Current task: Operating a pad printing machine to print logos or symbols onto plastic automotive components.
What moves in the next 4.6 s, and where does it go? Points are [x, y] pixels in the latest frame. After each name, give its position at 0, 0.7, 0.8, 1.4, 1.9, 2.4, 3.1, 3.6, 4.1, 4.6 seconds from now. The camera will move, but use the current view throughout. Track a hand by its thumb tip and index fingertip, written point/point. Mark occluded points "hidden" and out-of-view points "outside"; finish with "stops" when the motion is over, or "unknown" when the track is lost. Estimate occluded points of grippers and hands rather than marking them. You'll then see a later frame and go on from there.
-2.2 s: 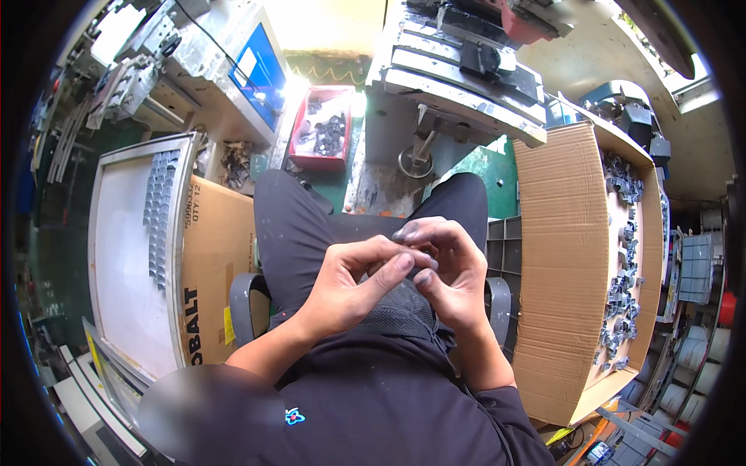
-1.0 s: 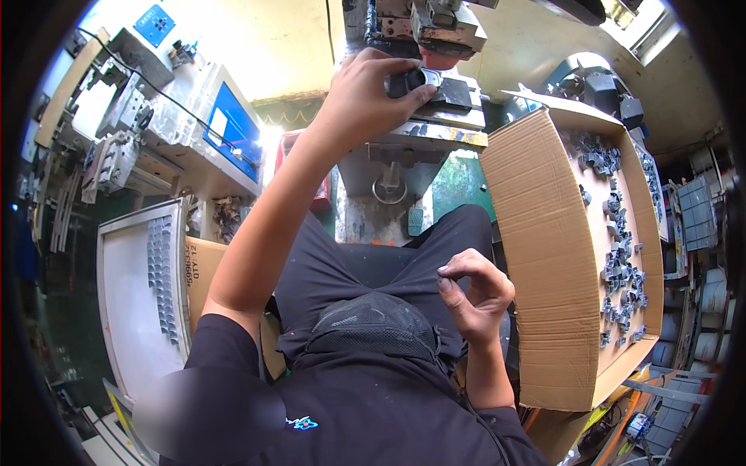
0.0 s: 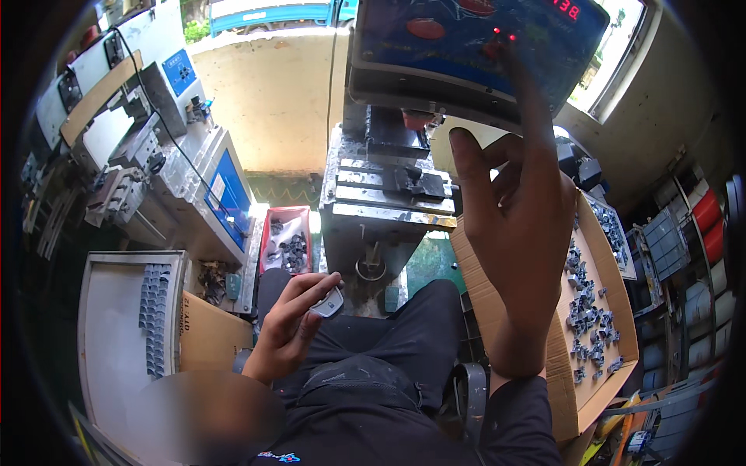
gray plastic button cap: [328, 303] [355, 363] [355, 364] [352, 343] hidden hidden hidden hidden hidden hidden
left hand: [326, 314]/[336, 277] [353, 379]/[362, 340] [354, 381]/[363, 342] [349, 359]/[355, 335] [304, 274]/[293, 267] [329, 341]/[371, 343] [285, 321]/[376, 329] [274, 318]/[350, 308] stops
right hand: [464, 145]/[511, 70] [410, 308]/[423, 248] [391, 343]/[400, 286] [375, 358]/[386, 322] [419, 338]/[422, 317] [368, 346]/[361, 331] [429, 334]/[415, 328] [464, 302]/[421, 279] [459, 286]/[410, 265] [466, 284]/[419, 261]

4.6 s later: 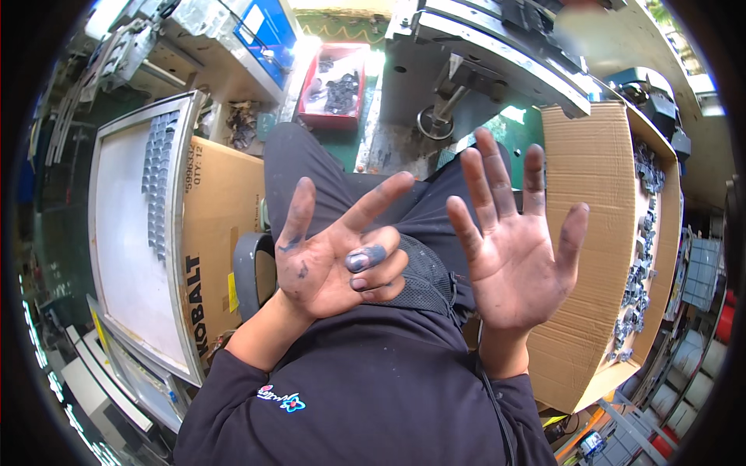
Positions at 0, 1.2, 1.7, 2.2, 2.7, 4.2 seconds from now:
left hand: [295, 179]/[407, 175] [301, 168]/[377, 153] [287, 166]/[392, 144] [314, 186]/[322, 118] [322, 169]/[341, 137] [294, 171]/[299, 147]
right hand: [583, 207]/[533, 145] [584, 144]/[566, 94] [563, 162]/[546, 139] [521, 191]/[514, 184] [509, 192]/[501, 185] [503, 188]/[495, 181]

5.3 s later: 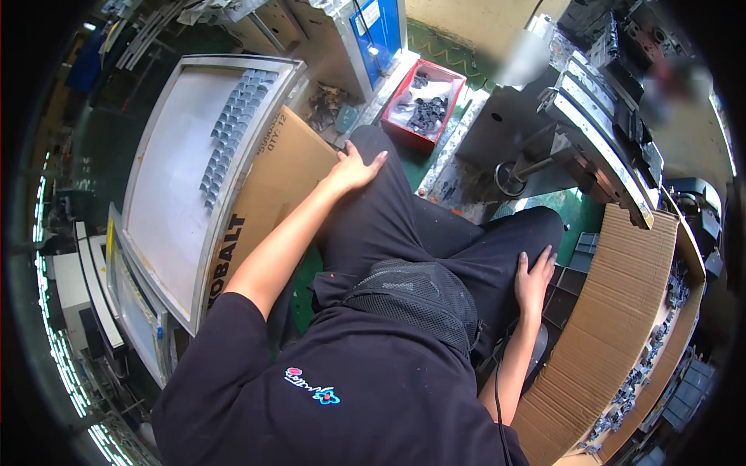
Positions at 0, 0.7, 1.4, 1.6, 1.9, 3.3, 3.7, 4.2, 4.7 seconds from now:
gray plastic button cap: hidden hidden hidden hidden hidden [672, 290] [670, 287] [672, 283] [696, 268]
left hand: [384, 159]/[344, 140] [378, 141]/[349, 121] [420, 129]/[392, 101] [438, 130]/[413, 101] [456, 132]/[435, 108] unknown
right hand: [522, 256]/[552, 247] [542, 216]/[561, 216] [616, 261]/[614, 228] [680, 269]/[674, 264] [652, 282]/[663, 271] [671, 279]/[673, 278] [663, 278]/[666, 281] [667, 275]/[671, 276] [689, 275]/[697, 268]

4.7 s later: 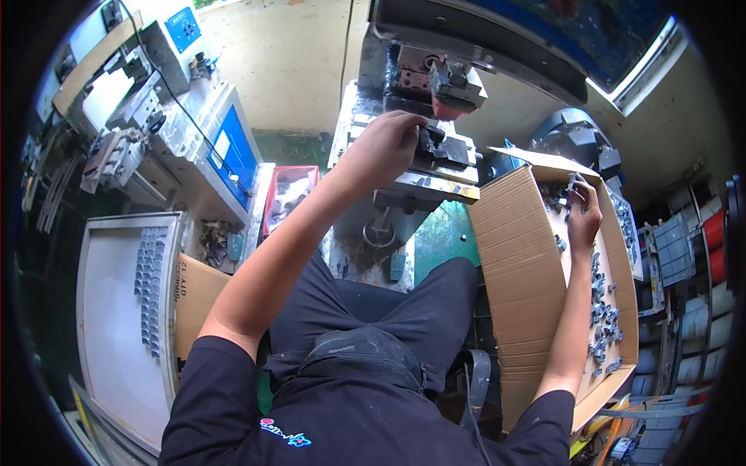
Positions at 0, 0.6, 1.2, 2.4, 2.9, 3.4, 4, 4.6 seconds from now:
gray plastic button cap: [575, 184] [440, 131] [440, 132] [441, 138] [442, 138] [439, 138] stops
left hand: [415, 132]/[423, 123] [418, 130]/[423, 126] [430, 134]/[433, 126] [446, 168]/[421, 124] [446, 162]/[420, 125] [435, 149]/[436, 130] [435, 155]/[442, 141] [373, 162]/[392, 178]
right hand: [573, 194]/[576, 183] [455, 153]/[448, 131] [440, 163]/[450, 139] [439, 284]/[459, 269] [435, 283]/[454, 271] unknown

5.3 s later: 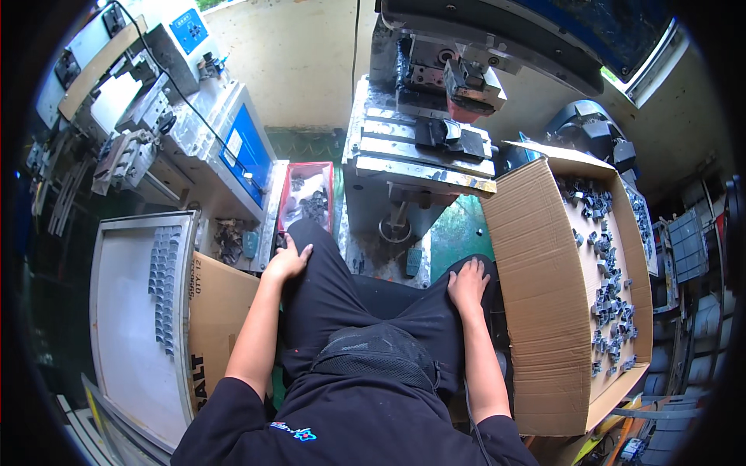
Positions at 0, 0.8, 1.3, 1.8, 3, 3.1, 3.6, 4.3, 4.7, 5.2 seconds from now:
pile of small gray plastic parts: [612, 312] [612, 312] [612, 312] [612, 312] [612, 312] [612, 312] [612, 312] [612, 312] [607, 331] [598, 267]

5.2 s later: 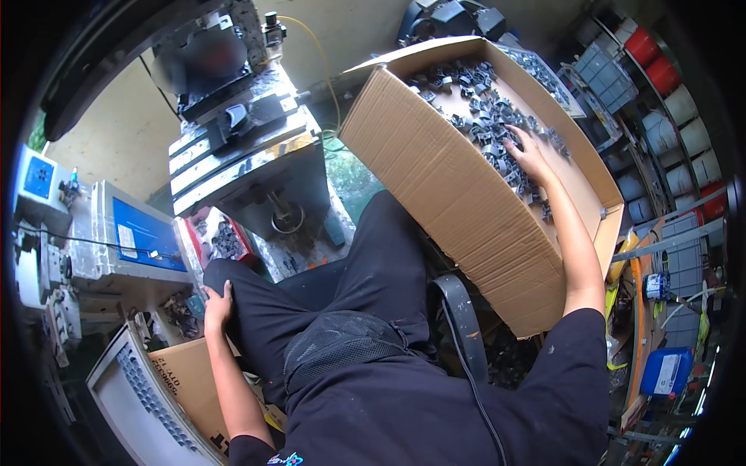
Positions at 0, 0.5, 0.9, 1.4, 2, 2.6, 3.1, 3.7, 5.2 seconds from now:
gray plastic button cap: [237, 116] [237, 116] [237, 116] [237, 116] [237, 116] [237, 116] [231, 112] [209, 333] [221, 389]
gray plastic button cap: hidden hidden hidden [494, 117] [494, 118] [496, 108] [326, 90] [262, 96] [274, 86]
pile of small gray plastic parts: [513, 142] [481, 128] stops
right hand: [509, 143]/[511, 130] [486, 126]/[486, 114] [494, 119]/[492, 104] [486, 127]/[490, 113] [487, 122]/[486, 108] [496, 113]/[494, 101] [349, 98]/[338, 87] [279, 99]/[269, 93] [307, 73]/[295, 76]

